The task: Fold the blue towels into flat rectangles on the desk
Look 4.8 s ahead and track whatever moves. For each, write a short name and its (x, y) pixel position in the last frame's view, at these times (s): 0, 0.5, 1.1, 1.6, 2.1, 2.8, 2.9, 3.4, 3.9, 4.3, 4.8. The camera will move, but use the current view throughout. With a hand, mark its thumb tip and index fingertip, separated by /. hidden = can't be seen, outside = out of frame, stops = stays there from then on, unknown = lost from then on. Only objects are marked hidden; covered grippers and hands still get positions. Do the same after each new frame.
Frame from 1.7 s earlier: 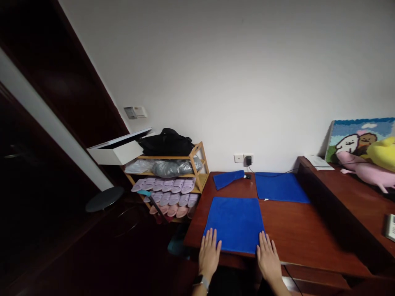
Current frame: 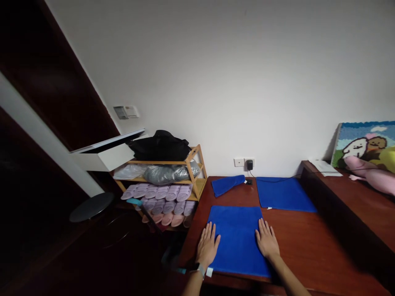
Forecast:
left hand: (220, 235)/(216, 222) (247, 227)/(245, 216) (216, 222)/(212, 212) (252, 217)/(251, 207) (220, 209)/(217, 202) (254, 218)/(254, 208) (250, 217)/(249, 207) (206, 219)/(206, 211) (205, 219)/(206, 212) (221, 213)/(221, 206) (239, 214)/(236, 205)
right hand: (256, 229)/(259, 219) (257, 231)/(259, 221) (254, 216)/(256, 208) stops

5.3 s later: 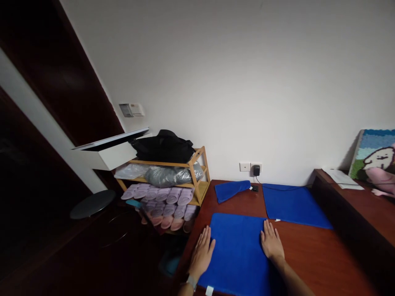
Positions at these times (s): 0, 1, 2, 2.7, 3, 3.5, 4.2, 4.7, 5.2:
left hand: (211, 237)/(208, 223) (233, 239)/(229, 225) (235, 257)/(229, 240) (269, 282)/(265, 258) (231, 272)/(226, 252) (213, 273)/(207, 254) (234, 288)/(230, 263) (223, 283)/(219, 261) (252, 258)/(248, 240)
right hand: (261, 231)/(264, 222) (262, 245)/(265, 232) (263, 258)/(266, 243) (268, 282)/(266, 261) (266, 277)/(268, 259) (267, 288)/(269, 268) (267, 289)/(268, 269) (265, 265)/(268, 249) (265, 267)/(268, 251)

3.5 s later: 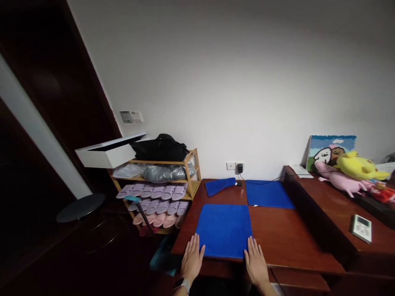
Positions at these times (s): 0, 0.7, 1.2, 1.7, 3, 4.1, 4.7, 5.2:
blue square towel: (224, 229) (224, 229) (224, 229) (224, 229) (224, 229) (224, 229) (223, 230) (212, 229)
left hand: (204, 246)/(200, 235) (220, 254)/(218, 238) (212, 252)/(209, 236) (235, 233)/(232, 222) (212, 223)/(209, 214) (228, 213)/(225, 206) (211, 229)/(210, 218) (199, 230)/(199, 219)
right hand: (245, 251)/(248, 239) (245, 253)/(247, 240) (244, 237)/(247, 227) (245, 238)/(247, 228) (243, 227)/(245, 219) (242, 214)/(245, 207) (240, 227)/(243, 219) (231, 227)/(234, 218)

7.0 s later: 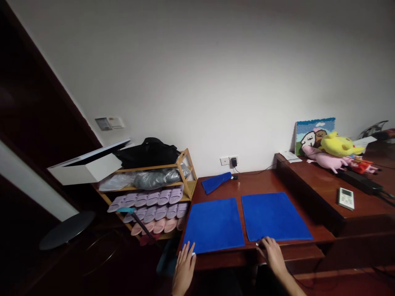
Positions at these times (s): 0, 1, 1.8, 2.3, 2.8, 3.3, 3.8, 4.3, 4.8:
blue square towel: (214, 224) (214, 224) (214, 224) (214, 224) (214, 224) (214, 224) (214, 224) (212, 229) (228, 247)
left hand: (193, 255)/(194, 243) (193, 254)/(194, 242) (192, 255)/(194, 243) (193, 254)/(194, 242) (193, 254)/(194, 243) (192, 256)/(194, 243) (185, 259)/(192, 245) (179, 258)/(186, 251) (183, 230)/(186, 223)
right hand: (259, 246)/(258, 246) (263, 245)/(256, 235) (262, 246)/(255, 239) (267, 256)/(256, 246) (261, 244)/(257, 233) (259, 253)/(256, 237) (257, 252)/(252, 237) (240, 251)/(232, 247) (269, 219)/(264, 216)

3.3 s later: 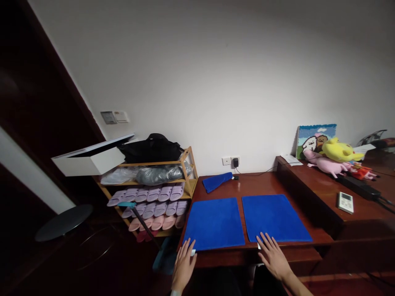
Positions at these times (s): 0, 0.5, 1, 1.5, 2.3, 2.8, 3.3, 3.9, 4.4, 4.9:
blue square towel: (214, 223) (214, 223) (213, 227) (232, 243) (274, 185) (271, 218) (271, 199) (267, 179) (271, 210) (271, 215)
left hand: (192, 253)/(195, 240) (185, 255)/(193, 242) (180, 254)/(186, 247) (189, 224)/(191, 218) (247, 184)/(247, 183) (253, 241)/(257, 240) (249, 184)/(250, 183) (246, 161)/(247, 161) (253, 225)/(255, 222) (252, 235)/(254, 231)
right hand: (259, 252)/(256, 236) (257, 250)/(253, 236) (241, 249)/(233, 245) (274, 216)/(268, 213) (311, 180)/(306, 179) (308, 240)/(303, 238) (303, 183)/(297, 181) (293, 160)/(289, 159) (307, 221)/(303, 220) (309, 232)/(306, 230)

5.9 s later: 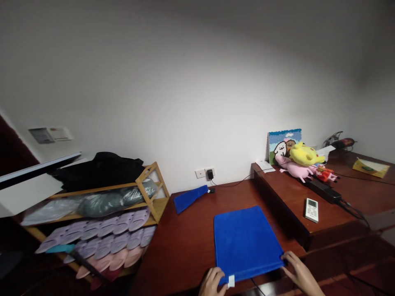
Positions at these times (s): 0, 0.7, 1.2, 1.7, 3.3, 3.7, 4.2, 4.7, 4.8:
blue square towel: (246, 240) (244, 234) (235, 186) (239, 206) (245, 241) (247, 238) (243, 200) (242, 197) (242, 197)
left hand: (224, 280)/(226, 277) (219, 257)/(224, 255) (210, 178)/(212, 177) (209, 185)/(212, 183) (219, 280)/(224, 282) (183, 246)/(183, 238) (175, 245)/(175, 236) (174, 251)/(175, 239) (174, 251)/(175, 239)
right hand: (284, 263)/(281, 259) (281, 244)/(277, 242) (262, 173)/(258, 171) (270, 181)/(265, 178) (269, 254)/(266, 249) (229, 246)/(231, 232) (232, 206)/(233, 199) (214, 199)/(213, 197) (200, 203)/(198, 200)

